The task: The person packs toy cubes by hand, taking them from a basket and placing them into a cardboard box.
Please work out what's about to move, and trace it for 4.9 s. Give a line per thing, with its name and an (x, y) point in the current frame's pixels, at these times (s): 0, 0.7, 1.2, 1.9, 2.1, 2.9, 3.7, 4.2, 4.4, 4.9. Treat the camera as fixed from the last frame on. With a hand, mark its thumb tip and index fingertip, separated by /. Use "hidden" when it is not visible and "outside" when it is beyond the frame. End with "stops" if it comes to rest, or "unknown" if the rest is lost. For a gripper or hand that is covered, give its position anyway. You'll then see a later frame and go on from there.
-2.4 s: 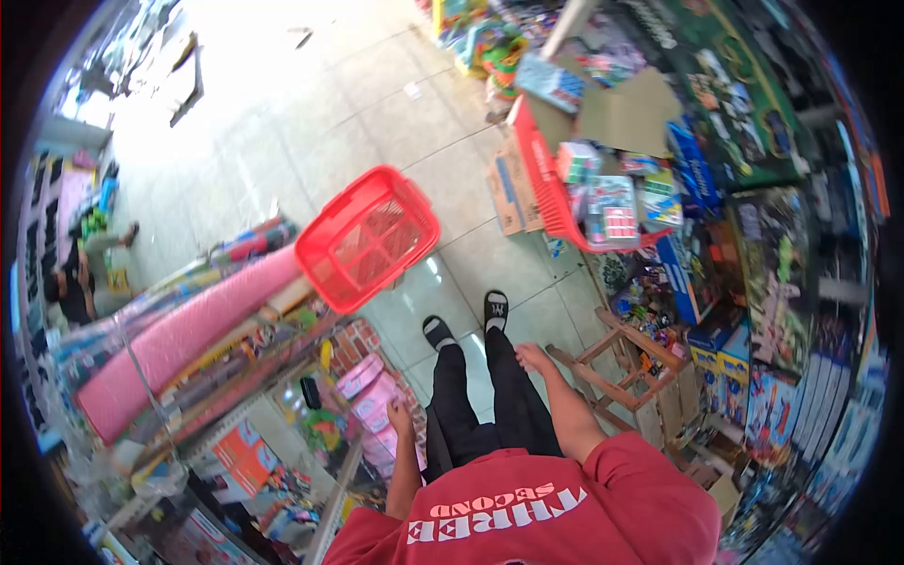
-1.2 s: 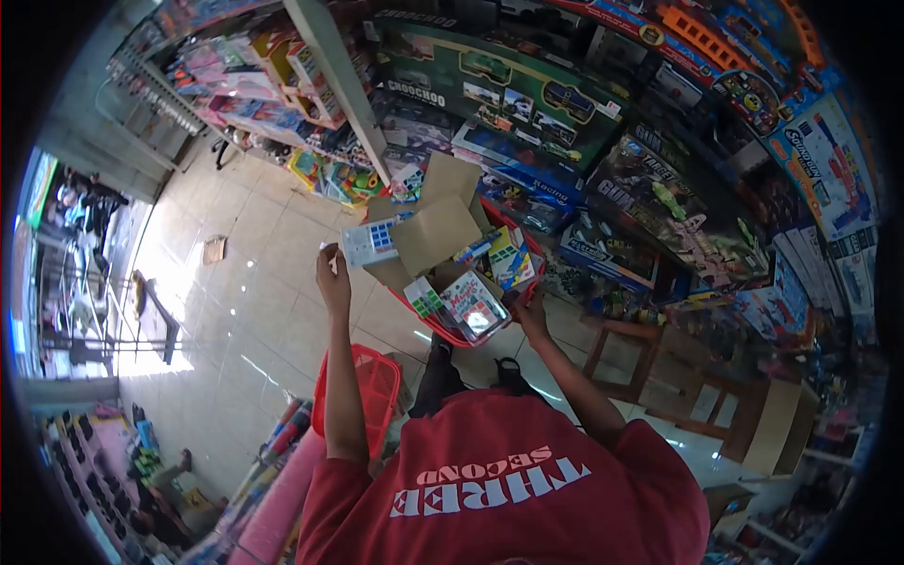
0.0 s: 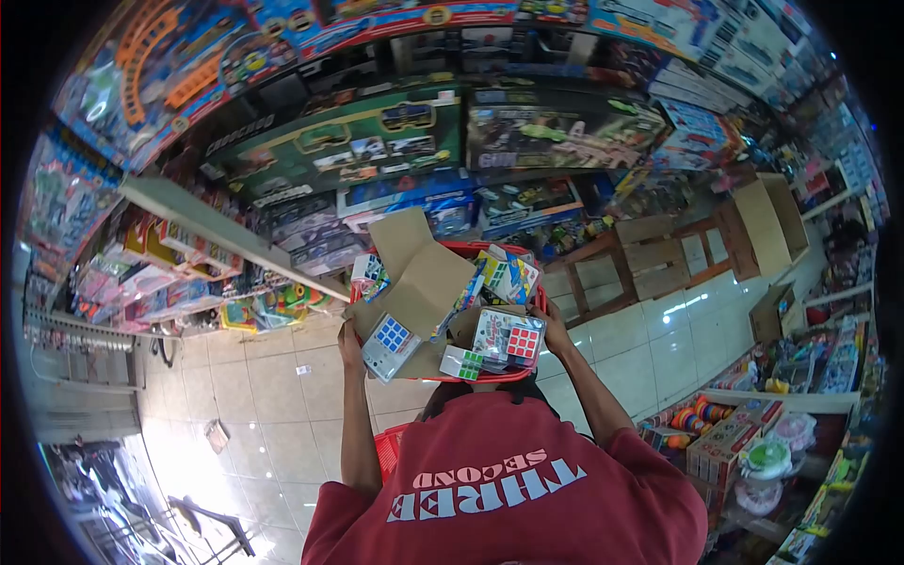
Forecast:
red plastic basket of toy cubes: (449, 311) (594, 302) (637, 281) (660, 257) (662, 250) (676, 243) (687, 240) stops
puzzle cube on blue card: (431, 285) (431, 285) (431, 285) (431, 285) (431, 285) (431, 285) (652, 231) (567, 238) (549, 241) (557, 234)
puzzle cube on blue card: (400, 237) (400, 237) (400, 237) (400, 237) (400, 237) (400, 237) (400, 237) (400, 237) (619, 188) (639, 210)
left hand: (350, 318)/(362, 313) (526, 277)/(530, 275) (586, 240)/(587, 246) (625, 235)/(613, 235) (632, 247)/(619, 246) (648, 258)/(636, 260) (695, 209)/(685, 190) (659, 197)/(653, 205) (636, 194)/(631, 200) (653, 183)/(654, 183)
right hand: (530, 304)/(527, 299) (673, 321)/(671, 314) (703, 311)/(703, 304) (718, 264)/(714, 260) (718, 247)/(714, 245) (750, 224)/(750, 225) (747, 207)/(748, 201) (704, 201)/(700, 183) (684, 205)/(682, 187) (729, 201)/(728, 197)

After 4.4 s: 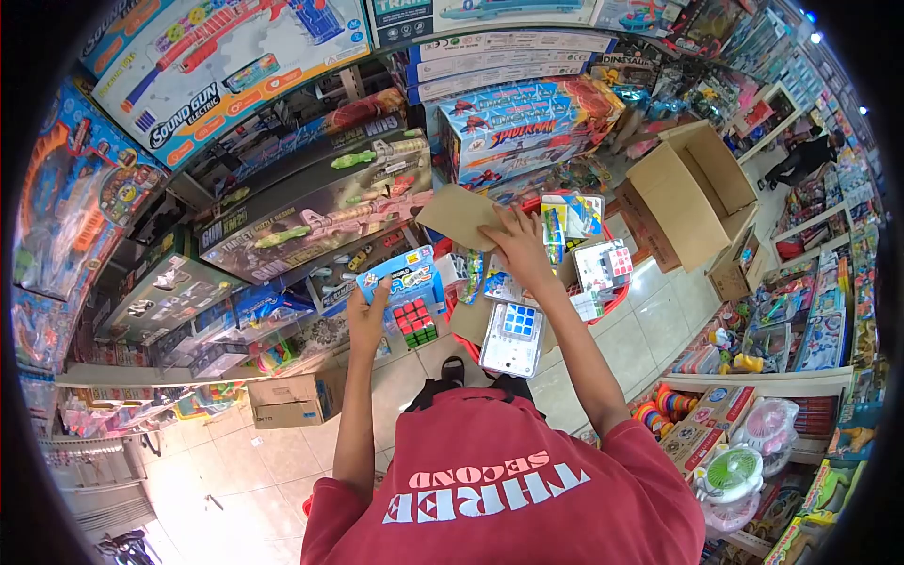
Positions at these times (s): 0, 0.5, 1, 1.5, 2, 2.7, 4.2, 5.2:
puzzle cube on blue card: (405, 294) (409, 286) (412, 292) (414, 304) (389, 312) (397, 319) (408, 286) (416, 298)
puzzle cube on blue card: (462, 216) (483, 243) (507, 264) (431, 263) (387, 265) (395, 273) hidden (452, 240)
puzzle cube on blue card: (472, 274) (472, 274) (472, 274) (472, 274) (472, 274) (473, 267) (508, 293) (552, 316)
left hand: (386, 282)/(389, 287) (386, 273)/(393, 268) (396, 278)/(409, 265) (398, 282)/(408, 280) (371, 288)/(379, 286) (382, 296)/(390, 293) (417, 254)/(422, 259) (440, 251)/(446, 252)
right hand: (500, 248)/(487, 226) (544, 244)/(545, 235) (526, 275)/(527, 271) (479, 268)/(468, 240) (458, 345)/(462, 312) (475, 321)/(476, 309) (535, 260)/(526, 268) (588, 310)/(590, 294)

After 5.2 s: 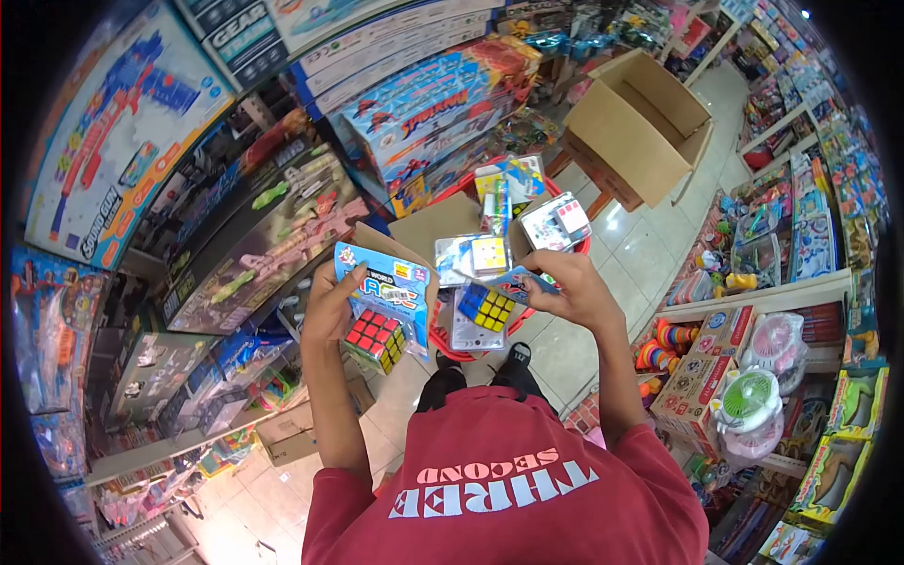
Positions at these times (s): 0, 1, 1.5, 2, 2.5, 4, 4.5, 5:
puzzle cube on blue card: (381, 304) (657, 293) (682, 234) (676, 162) (666, 138) (667, 99) (648, 103) (621, 109)
puzzle cube on blue card: (388, 243) (703, 250) (708, 185) (693, 120) (679, 127) (669, 75) (664, 90) (649, 149)
puzzle cube on blue card: (497, 299) (767, 295) (753, 203) (728, 140) (692, 106) hidden (630, 176) (630, 176)
left hand: (361, 267)/(370, 264) (683, 262)/(678, 261) (699, 196)/(696, 198) (681, 120)/(679, 122) (666, 107)/(658, 102) (666, 75)/(659, 74) (648, 81)/(643, 82) (624, 86)/(620, 92)
right hand: (531, 286)/(528, 268) (722, 288)/(732, 286) (729, 213)/(730, 192) (723, 158)/(702, 134) (692, 112)/(681, 108) (672, 78)/(651, 85) (661, 91)/(646, 92) (651, 152)/(635, 148)

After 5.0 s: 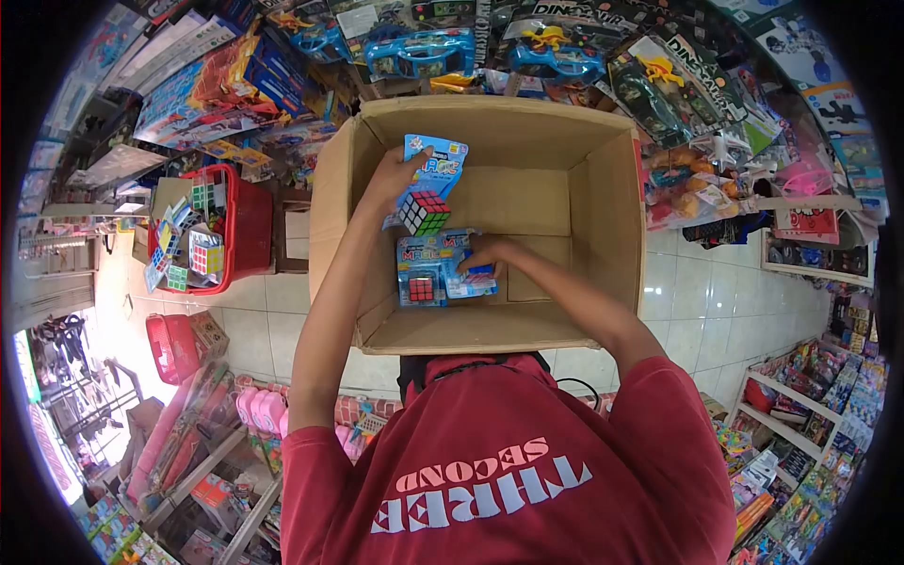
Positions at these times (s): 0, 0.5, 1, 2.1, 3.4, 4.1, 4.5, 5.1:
puzzle cube on blue card: (428, 184) (432, 194) (461, 199) (497, 269) (490, 266) (490, 266) hidden hidden
left hand: (432, 149)/(435, 156) (431, 157)/(436, 162) (449, 163)/(455, 167) (452, 302)/(453, 272) (372, 372)/(375, 367) (336, 403)/(341, 403) (289, 375)/(296, 377) (154, 300)/(155, 293)
right hand: (458, 274)/(474, 251) (454, 294)/(465, 277) (485, 228)/(483, 183) (507, 306)/(491, 266) (361, 443)/(360, 423) (375, 352)/(383, 347) (333, 329)/(342, 325) (165, 327)/(175, 322)

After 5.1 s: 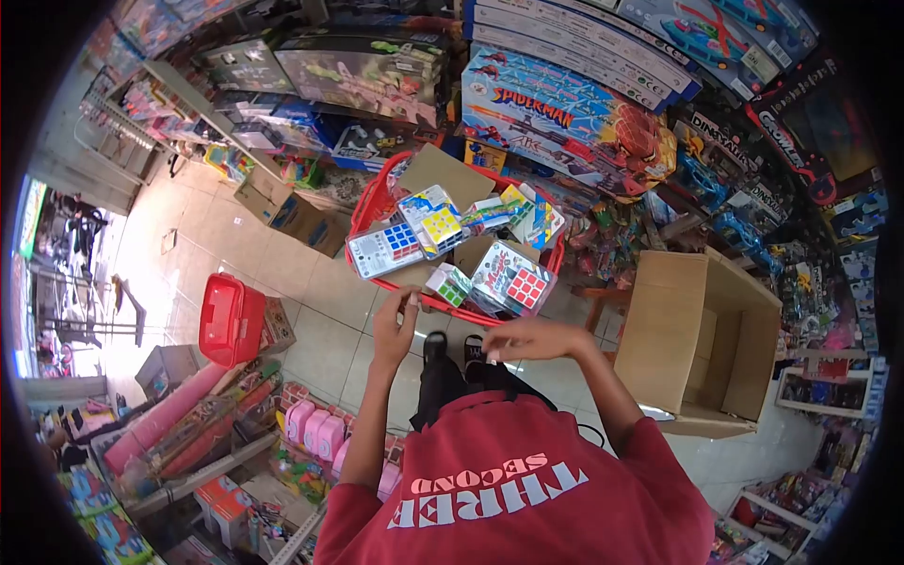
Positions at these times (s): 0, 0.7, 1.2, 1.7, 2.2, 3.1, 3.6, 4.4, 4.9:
puzzle cube on blue card: (473, 254) (473, 254) (473, 254) (473, 254) (476, 255) (448, 199) (428, 232) (410, 147) (354, 163)
left hand: (415, 299)/(417, 289) (469, 290)/(469, 226) (464, 287)/(452, 216) (466, 281)/(454, 242) (464, 255)/(460, 249) (398, 182)/(403, 197) (375, 194)/(384, 208) (349, 154)/(365, 146) (332, 167)/(338, 154)
right hand: (496, 356)/(490, 351) (527, 252)/(530, 249) (528, 259)/(529, 257) (536, 252)/(535, 252) (526, 258)/(531, 252) (520, 248)/(539, 245) (489, 238)/(496, 216) (414, 174)/(436, 135) (389, 177)/(402, 143)

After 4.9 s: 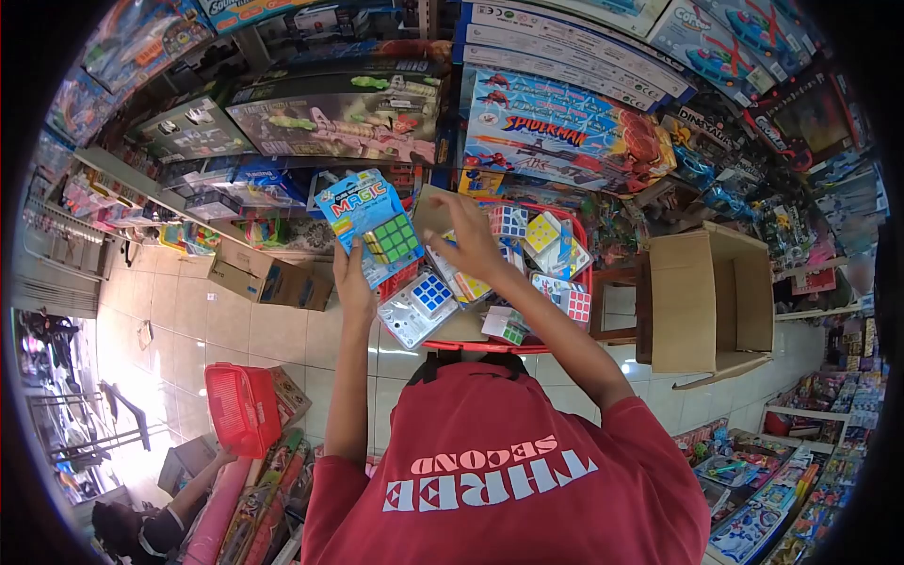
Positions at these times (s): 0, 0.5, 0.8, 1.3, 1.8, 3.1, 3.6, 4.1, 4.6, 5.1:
puzzle cube on blue card: (370, 226) (380, 229) (389, 229) (410, 228) (469, 229) (351, 223) (368, 227) (357, 211) (363, 235) (435, 342)
puzzle cube on blue card: (435, 209) (438, 216) (449, 207) (495, 197) (514, 253) (391, 248) (410, 257) (406, 233) (394, 272) hidden
puzzle cube on blue card: (460, 328) (460, 328) (460, 328) (460, 328) (460, 328) (460, 328) (449, 324) (438, 312) (446, 318) (474, 393)
puzzle cube in white blister pack: (418, 308) (418, 308) (418, 308) (418, 308) (418, 308) (418, 308) (418, 308) (441, 268) (450, 248) (450, 248)
left hand: (358, 240)/(355, 222) (353, 233)/(362, 223) (360, 232)/(373, 224) (377, 226)/(396, 216) (439, 220)/(455, 214) (336, 201)/(344, 198) (355, 205)/(365, 203) (337, 187)/(351, 184) (354, 210)/(367, 206) (442, 323)/(484, 311)
right hand: (431, 239)/(437, 199) (450, 220)/(456, 197) (461, 203)/(463, 198) (532, 190)/(532, 186) (528, 236)/(516, 216) (391, 347)/(404, 332) (412, 326)/(421, 324) (455, 316)/(454, 317) (495, 326)/(493, 327) (513, 354)/(505, 347)

